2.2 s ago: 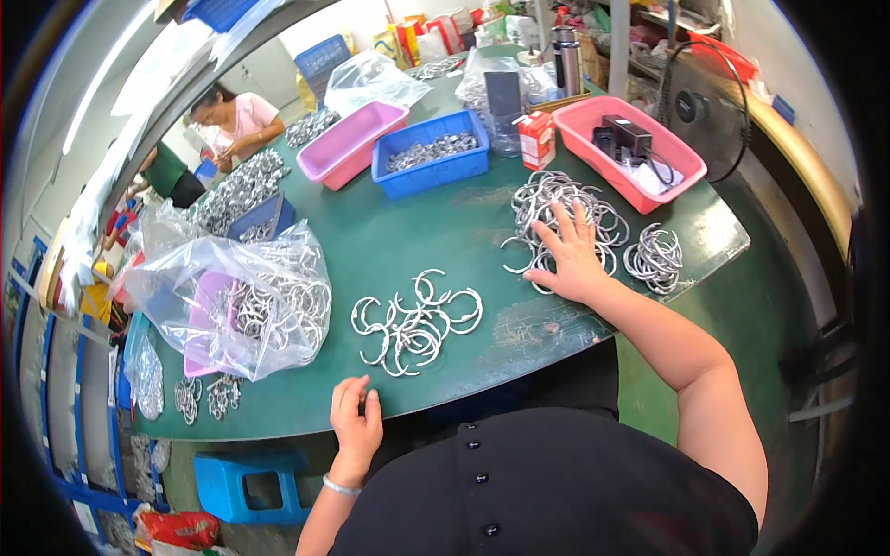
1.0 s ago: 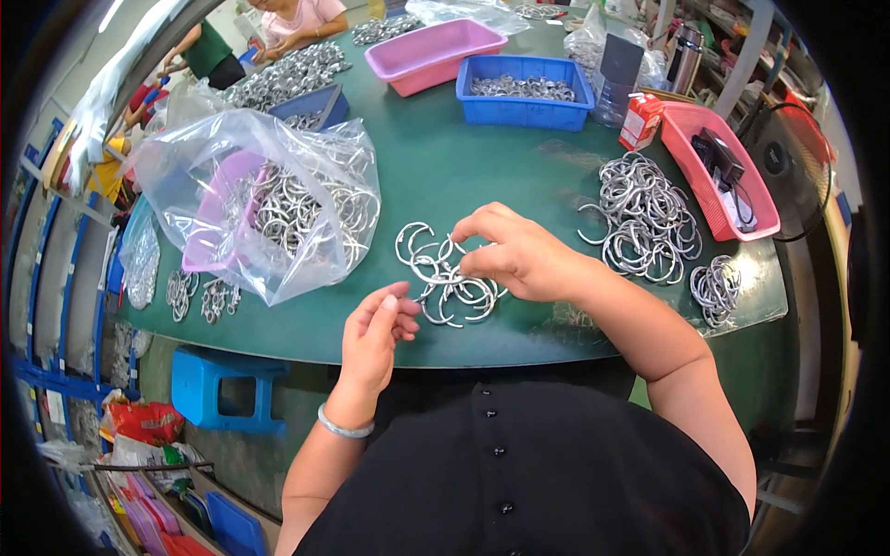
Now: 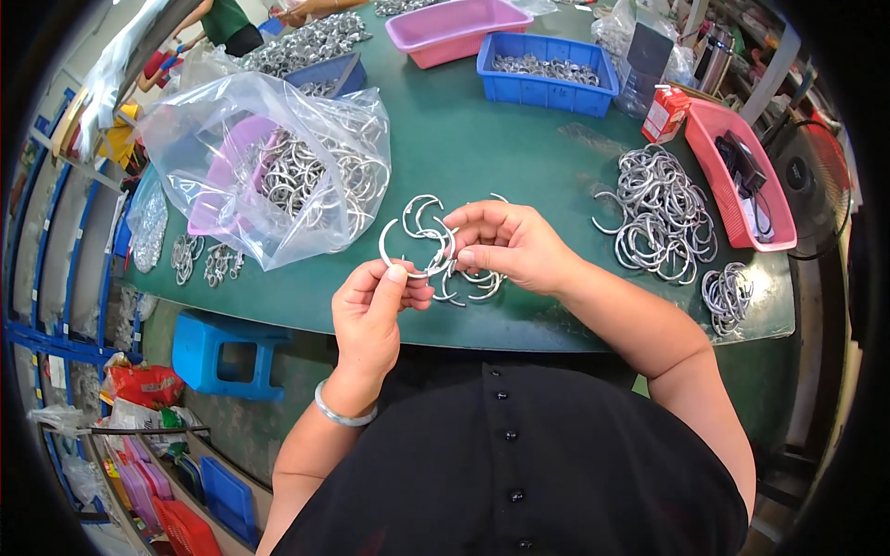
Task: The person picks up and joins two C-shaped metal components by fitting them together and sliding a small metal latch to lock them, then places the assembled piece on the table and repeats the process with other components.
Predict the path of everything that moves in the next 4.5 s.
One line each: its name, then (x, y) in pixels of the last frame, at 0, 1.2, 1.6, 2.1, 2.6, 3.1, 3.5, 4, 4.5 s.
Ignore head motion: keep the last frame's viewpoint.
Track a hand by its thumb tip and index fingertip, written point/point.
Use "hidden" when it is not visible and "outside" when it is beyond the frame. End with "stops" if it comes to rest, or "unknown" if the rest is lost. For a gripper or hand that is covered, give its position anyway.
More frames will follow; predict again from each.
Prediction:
silver C-shaped hinged bangle: (417, 250) (415, 286) (412, 289) (460, 283) (454, 274) (441, 268) (414, 274) (388, 287) (371, 308)
left hand: (394, 266)/(410, 267) (407, 291)/(423, 275) (408, 292)/(424, 276) (429, 303)/(426, 289) (431, 304)/(425, 288) (407, 272)/(420, 264) (412, 268)/(425, 265) (413, 271)/(428, 266) (379, 275)/(393, 267)
right hand: (466, 254)/(446, 224) (460, 288)/(443, 267) (460, 297)/(442, 276) (481, 279)/(475, 234) (483, 278)/(470, 238) (479, 274)/(466, 249) (475, 286)/(461, 258) (482, 295)/(469, 275) (535, 257)/(525, 244)

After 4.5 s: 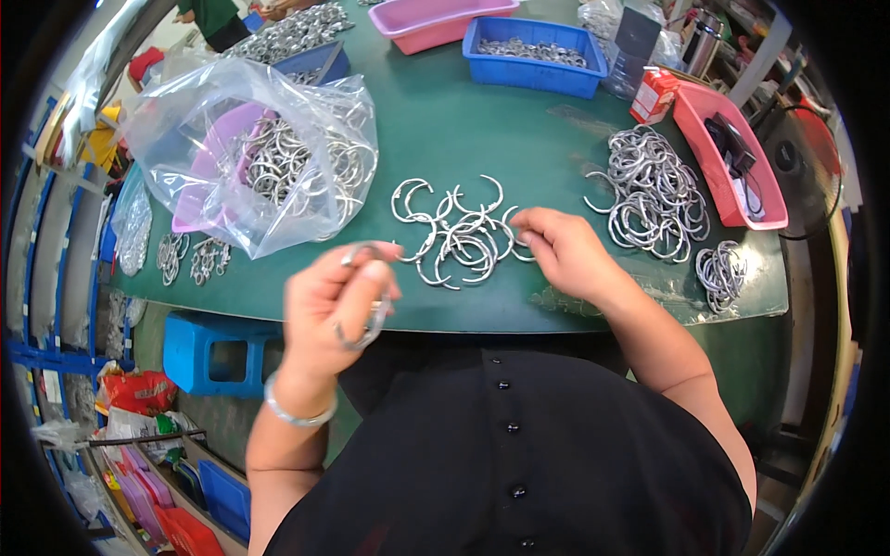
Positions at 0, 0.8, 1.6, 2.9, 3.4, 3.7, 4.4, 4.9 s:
silver C-shaped hinged bangle: (521, 235) (525, 234) (475, 253) (462, 272) (436, 249) (457, 264) (452, 267) (439, 269)
left hand: (370, 261)/(384, 253) (312, 241)/(310, 215) (446, 245)/(460, 250) (434, 256)/(444, 264) (404, 243)/(419, 239) (424, 265)/(434, 249) (419, 268)/(430, 237) (419, 265)/(434, 237)
right hand: (527, 238)/(517, 225) (541, 242)/(541, 236) (510, 282)/(491, 250) (506, 253)/(514, 251) (506, 242)/(502, 237) (495, 257)/(486, 256) (501, 273)/(496, 260) (480, 291)/(479, 274)

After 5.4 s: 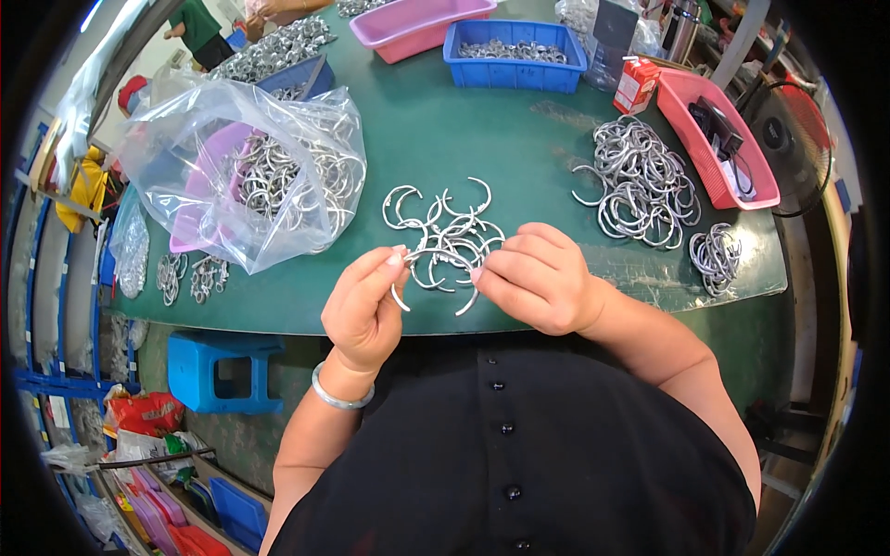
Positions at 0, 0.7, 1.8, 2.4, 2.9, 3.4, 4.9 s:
silver C-shaped hinged bangle: (435, 278) (448, 265) hidden hidden hidden hidden hidden
silver C-shaped hinged bangle: (498, 276) (498, 276) (498, 268) (503, 253) (469, 261) (446, 267) (435, 267)
left hand: (400, 269)/(398, 255) (416, 278)/(410, 262) (203, 180)/(187, 160) (435, 306)/(436, 293) (430, 275)/(451, 271) (406, 269)/(423, 266) (392, 269)/(409, 259)
right hand: (495, 287)/(486, 272) (488, 266)/(489, 252) (518, 244)/(513, 236) (522, 233)/(514, 227) (495, 241)/(492, 236) (489, 240)/(479, 244) (479, 253)/(472, 252)

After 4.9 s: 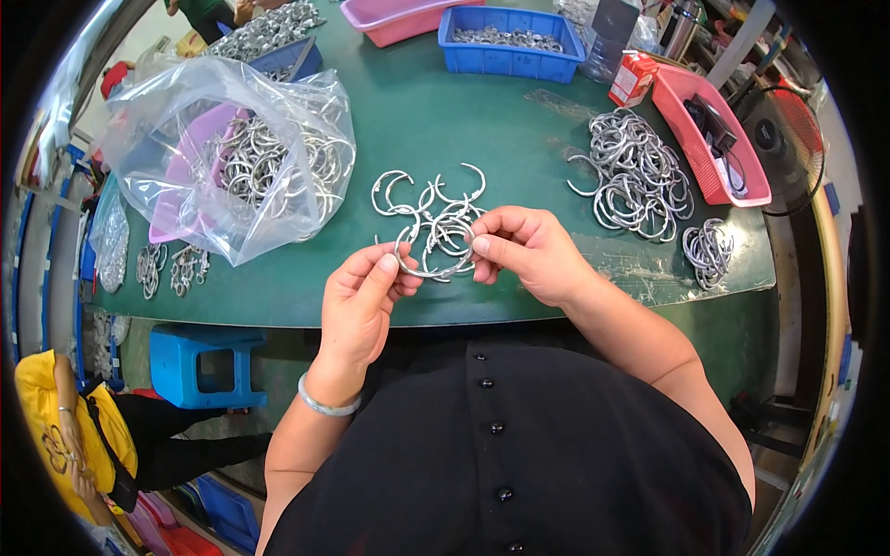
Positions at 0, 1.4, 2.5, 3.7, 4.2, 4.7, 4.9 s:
silver C-shaped hinged bangle: (434, 254) (401, 259) (406, 264) (382, 270) (361, 284) (232, 173) (164, 119)
left hand: (386, 257)/(403, 246) (360, 269)/(375, 261) (382, 300)/(391, 294) (354, 292)/(362, 286) (333, 282)/(353, 278) (359, 324)/(368, 311) (310, 317)/(306, 308)
right hand: (478, 241)/(470, 240) (442, 234)/(427, 220) (429, 250)/(411, 223) (409, 260)/(395, 255) (389, 304)/(371, 288) (263, 195)/(265, 186) (197, 121)/(194, 89)

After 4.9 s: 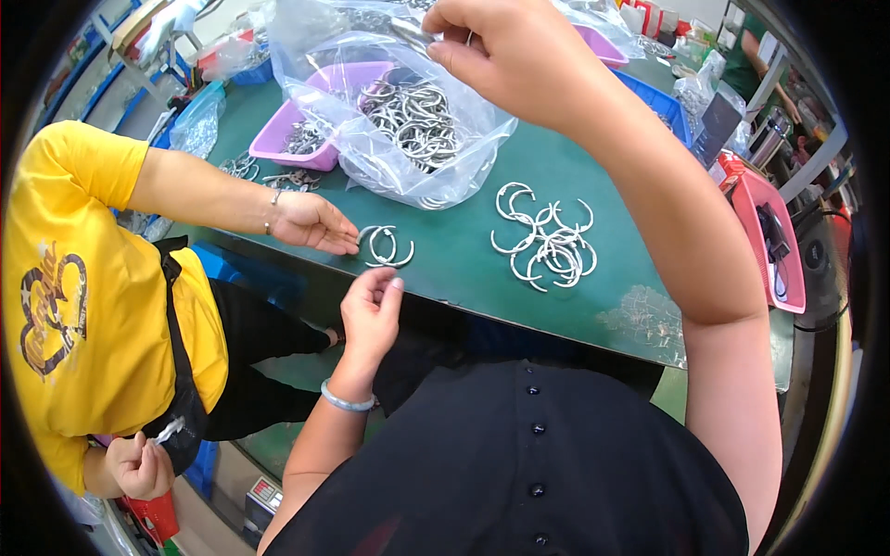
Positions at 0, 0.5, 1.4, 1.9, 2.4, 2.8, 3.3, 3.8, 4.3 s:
silver C-shaped hinged bangle: (392, 249) (392, 249) (380, 263) (387, 262) (390, 263) (395, 264) (405, 275) stops
left hand: (399, 282)/(396, 273) (369, 261)/(366, 253) (361, 271)/(372, 271) (375, 275)/(383, 273) (379, 275)/(389, 274) (382, 282)/(391, 277) (396, 275)/(390, 286) (388, 285)/(396, 267) (394, 286)/(406, 270)
right hand: (449, 56)/(450, 31) (418, 275)/(416, 268) (411, 276)/(402, 263) (419, 274)/(410, 257) (424, 273)/(415, 259) (428, 269)/(423, 251) (439, 278)/(432, 262) (440, 285)/(435, 277) (436, 292)/(431, 285)

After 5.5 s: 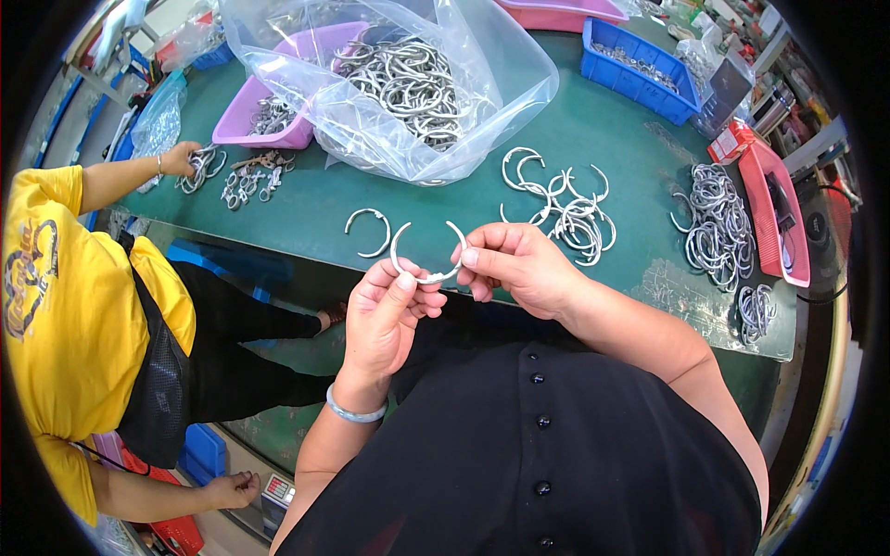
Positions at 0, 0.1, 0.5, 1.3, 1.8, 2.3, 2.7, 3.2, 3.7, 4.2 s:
silver C-shaped hinged bangle: (428, 256) (428, 256) (415, 276) (447, 245) (465, 256) (434, 287) (435, 289) (434, 289) (432, 288) (439, 282)
silver C-shaped hinged bangle: (369, 232) (369, 232) (369, 232) (369, 233) (380, 241) (417, 277) (415, 271) (403, 260) (399, 258) (403, 246)
left hand: (404, 277)/(414, 267) (406, 275)/(416, 266) (416, 280)/(429, 260) (383, 254)/(372, 238) (371, 270)/(373, 261) (386, 310)/(389, 306) (379, 294)/(386, 284) (357, 268)/(353, 240) (351, 258)/(346, 225) (400, 274)/(403, 250)
right hand: (465, 254)/(457, 261) (464, 260)/(456, 263) (443, 309)/(440, 298) (479, 260)/(477, 253) (496, 255)/(488, 258) (454, 244)/(440, 248) (438, 242)/(437, 257) unknown

